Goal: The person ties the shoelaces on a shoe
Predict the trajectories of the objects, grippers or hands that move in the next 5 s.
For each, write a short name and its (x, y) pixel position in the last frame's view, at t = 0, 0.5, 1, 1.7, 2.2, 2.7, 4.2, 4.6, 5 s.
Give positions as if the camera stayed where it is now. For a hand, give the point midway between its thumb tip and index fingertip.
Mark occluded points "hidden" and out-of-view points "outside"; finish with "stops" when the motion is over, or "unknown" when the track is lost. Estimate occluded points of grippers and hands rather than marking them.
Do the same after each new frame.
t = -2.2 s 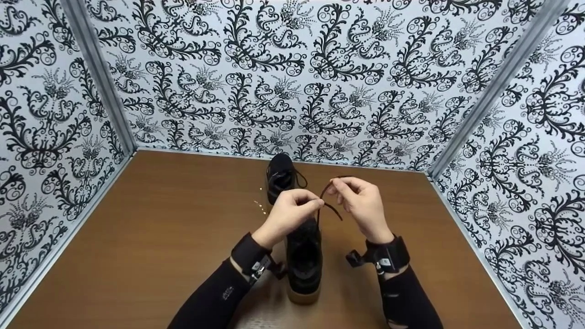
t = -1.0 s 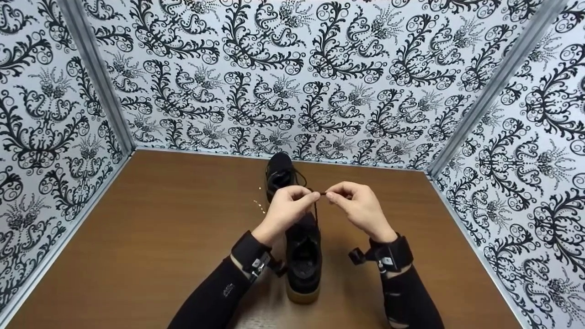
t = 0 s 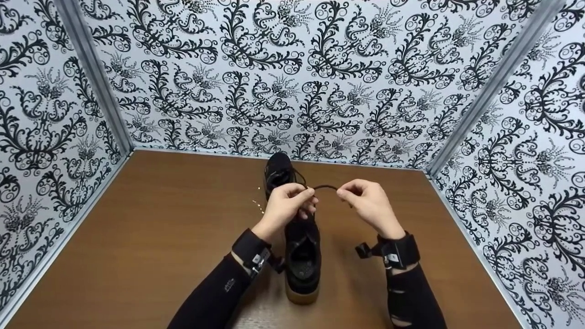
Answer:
black shoelace: (317, 190) (317, 191) (316, 192) (315, 197) (315, 194) (314, 198) (314, 203) (315, 202) (313, 209)
left hand: (316, 196) (315, 195) (315, 196) (316, 194) (315, 194) (312, 195) (315, 197) (307, 193) (291, 200)
right hand: (341, 195) (331, 204) (326, 208) (320, 215) (323, 207) (319, 208) (310, 222) (326, 212) (343, 212)

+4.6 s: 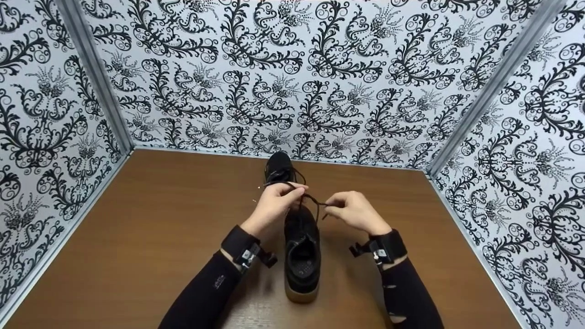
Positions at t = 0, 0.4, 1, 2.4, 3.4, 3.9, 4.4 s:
black shoelace: (314, 202) (313, 209) (306, 227) (305, 234) stops
left hand: (307, 192) (291, 199) (268, 220) (287, 242) (283, 242) (278, 242) (284, 237)
right hand: (326, 211) (343, 212) (358, 231) (334, 240) (328, 241) stops

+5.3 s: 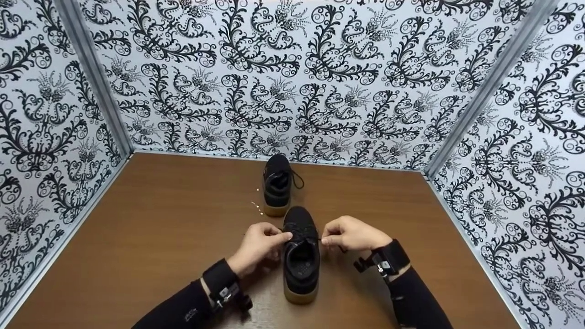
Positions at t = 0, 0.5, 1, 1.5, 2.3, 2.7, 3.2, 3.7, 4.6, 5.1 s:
black shoelace: (303, 238) (303, 237) (303, 237) (303, 237) (303, 235) (303, 235) (301, 234) (300, 233) (290, 229) (288, 228)
left hand: (289, 239) (286, 228) (283, 224) (286, 229) (287, 235) (286, 235) (286, 235) (287, 235) (284, 228) (283, 226)
right hand: (326, 246) (324, 244) (325, 243) (324, 242) (333, 244) (344, 244) (310, 221) (311, 233) (293, 242) (291, 243)

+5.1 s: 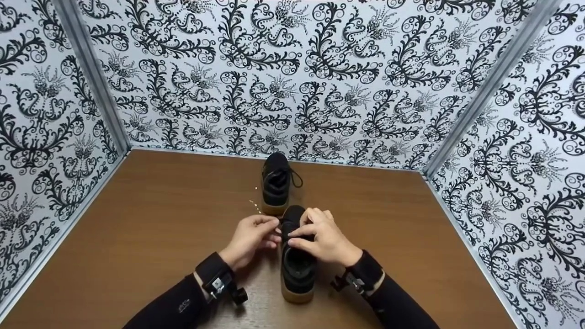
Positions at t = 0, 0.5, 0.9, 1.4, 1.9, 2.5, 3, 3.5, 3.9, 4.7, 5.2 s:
black shoelace: (287, 228) (287, 227) (286, 224) (282, 222) (281, 223) (280, 225) (281, 226) (287, 229) (291, 236) (297, 239) (295, 240)
left hand: (281, 225) (281, 226) (273, 225) (269, 227) (266, 235) (266, 238) (271, 239) (275, 239) (281, 247) (298, 256) (283, 249)
right hand: (290, 242) (292, 241) (294, 239) (294, 240) (294, 239) (295, 238) (296, 238) (299, 236) stops

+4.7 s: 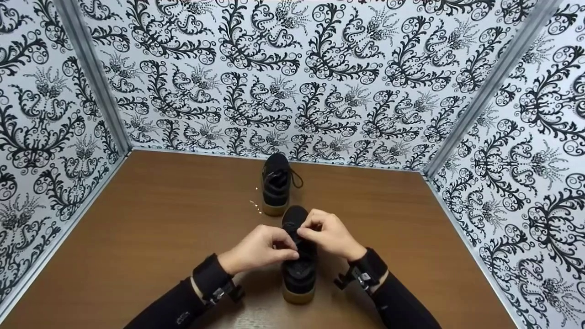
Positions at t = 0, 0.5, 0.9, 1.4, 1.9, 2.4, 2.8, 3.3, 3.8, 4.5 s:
left hand: (298, 256) (283, 249) (281, 249) (283, 252) (291, 249) (290, 247) (297, 249) (293, 246) (296, 247) (289, 245)

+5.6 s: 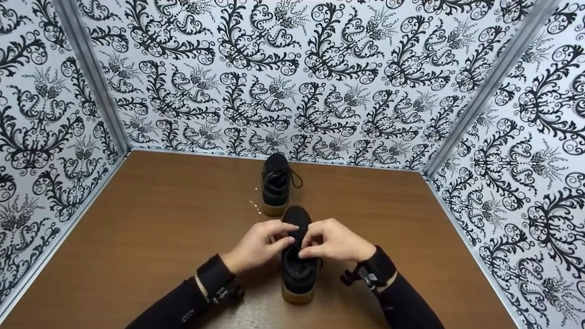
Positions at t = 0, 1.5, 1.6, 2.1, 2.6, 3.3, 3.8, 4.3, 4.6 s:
right hand: (302, 256) (322, 249) (324, 248) (329, 247) (327, 243) (329, 238) (318, 233) stops

